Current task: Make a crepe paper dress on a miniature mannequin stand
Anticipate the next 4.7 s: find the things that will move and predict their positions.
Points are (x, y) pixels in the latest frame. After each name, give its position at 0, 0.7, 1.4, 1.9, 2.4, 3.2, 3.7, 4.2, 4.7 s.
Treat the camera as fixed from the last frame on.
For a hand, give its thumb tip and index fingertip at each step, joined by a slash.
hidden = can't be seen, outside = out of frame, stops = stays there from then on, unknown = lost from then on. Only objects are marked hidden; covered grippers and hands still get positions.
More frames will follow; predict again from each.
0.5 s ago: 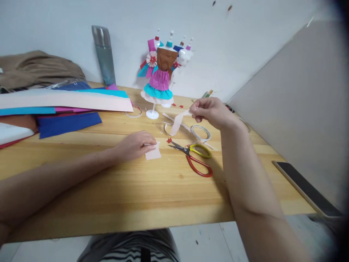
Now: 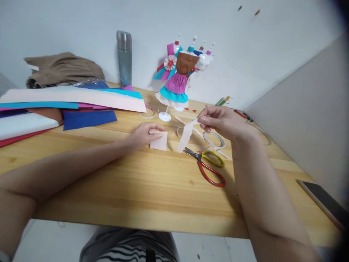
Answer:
pale pink crepe paper strip: (187, 133) (160, 133) (155, 135) (165, 132) (164, 132) (166, 131) (167, 131) (173, 128) (173, 125)
pale pink crepe paper square: (159, 141) (146, 163) stops
left hand: (164, 138)/(165, 131) (165, 129)/(165, 124) (164, 122)/(166, 137) (167, 133)/(165, 138) (168, 134)/(165, 137) (163, 133)/(165, 139) (162, 133)/(159, 138) (163, 137)/(160, 139) (158, 130)/(155, 133)
right hand: (197, 120)/(201, 123) (171, 127)/(176, 127) (171, 127)/(174, 128) (174, 131)/(174, 130) (169, 130)/(172, 129) (174, 128)/(176, 126) (179, 124)/(184, 121) (191, 118)/(194, 115) (188, 120)/(195, 120)

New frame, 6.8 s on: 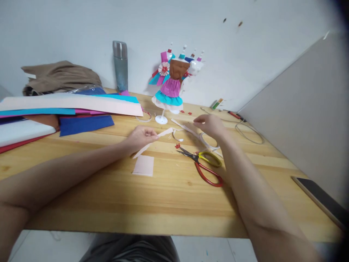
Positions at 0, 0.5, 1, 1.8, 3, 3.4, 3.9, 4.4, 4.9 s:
thin white tape roll: (210, 142) (207, 138) (212, 140) (204, 146) (210, 139) stops
white tape backing scraps: (192, 132) (200, 130) (208, 126) (191, 139) hidden (173, 140) (169, 139) (169, 130) (156, 140)
left hand: (160, 138)/(156, 141) (160, 138)/(155, 141) (158, 138)/(155, 141) (159, 138)/(155, 141) (160, 137)/(156, 139) (159, 137)/(156, 139) (160, 136)/(155, 140) (158, 131)/(153, 134) (155, 129)/(152, 133)
right hand: (192, 124)/(195, 126) (192, 124)/(198, 124) (196, 117)/(203, 119) (197, 137)/(194, 137) unknown

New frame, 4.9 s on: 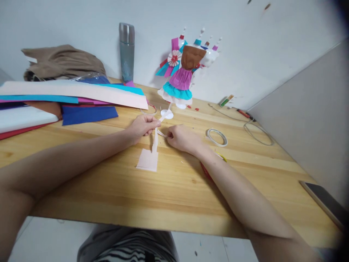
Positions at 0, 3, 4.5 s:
pale pink crepe paper strip: (156, 132) (155, 125) (173, 89)
left hand: (160, 123)/(158, 128) (160, 118)/(154, 125) (180, 92)/(175, 105)

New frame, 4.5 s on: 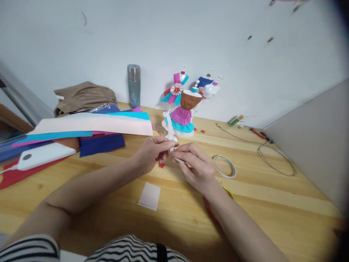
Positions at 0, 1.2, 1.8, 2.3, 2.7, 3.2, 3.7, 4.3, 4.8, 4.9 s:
pale pink crepe paper strip: (171, 138) (178, 151) (181, 147) (180, 149) (179, 149) (181, 147) (176, 149) (169, 138) stops
red and yellow scissors: (209, 207) (209, 207) (209, 207) (209, 207) (209, 207) (209, 207) (209, 207) (207, 192) (201, 177) (191, 175)
left hand: (178, 142)/(175, 150) (173, 157)/(164, 162) (177, 158)/(172, 161) (176, 159)/(173, 162) (180, 161)/(176, 160) (179, 159)/(175, 161) (179, 154)/(172, 159) (173, 142)/(169, 147) stops
right hand: (175, 157)/(169, 158) (173, 151)/(176, 155) (175, 149)/(179, 152) (178, 147)/(181, 148) (178, 146)/(182, 148) (179, 146)/(182, 133) (198, 143)/(197, 135) (223, 203)/(207, 182) (198, 185)/(195, 173) (191, 179)/(185, 170)

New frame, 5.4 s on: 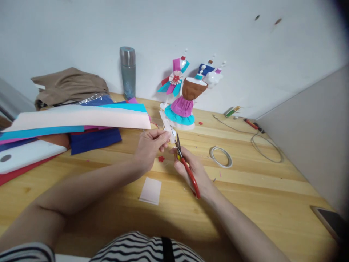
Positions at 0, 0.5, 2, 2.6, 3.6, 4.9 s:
pale pink crepe paper strip: (168, 130) (167, 129) (167, 129) (167, 130) (171, 136) (173, 136)
left hand: (174, 133)/(170, 139) (172, 133)/(169, 140) (172, 135)/(169, 142) (171, 134)/(168, 143) (176, 142)/(173, 149) (174, 142)/(169, 149)
right hand: (172, 160)/(171, 157) (167, 160)/(171, 157) (167, 157)/(171, 157) (166, 156)/(171, 157) (170, 156)/(167, 159) (182, 157)/(175, 162)

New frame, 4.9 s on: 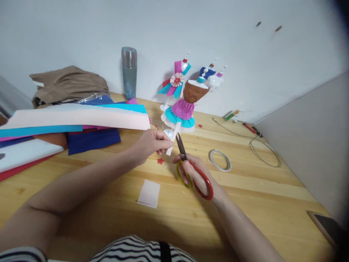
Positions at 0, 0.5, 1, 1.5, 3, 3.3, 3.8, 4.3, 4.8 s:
pale pink crepe paper strip: (173, 138) (174, 149) (171, 151) (179, 148) (177, 142) (183, 151) (180, 163) (178, 164) (175, 150)
red and yellow scissors: (188, 164) (192, 165) (199, 164) (193, 172) stops
left hand: (174, 145)/(169, 152) (173, 155)/(167, 159) (172, 155)/(166, 158) (179, 153)/(174, 159) (179, 147)/(175, 153) (179, 141)/(175, 149) (189, 160)/(175, 165) (188, 159)/(174, 163) (177, 144)/(169, 152)
right hand: (182, 160)/(174, 165) (185, 163)/(179, 170) (188, 163)/(191, 172) (195, 176)/(189, 166) (177, 151)/(178, 158) (193, 150)/(186, 150) (189, 156)/(181, 155) (190, 156)/(182, 155) (193, 165)/(189, 161)

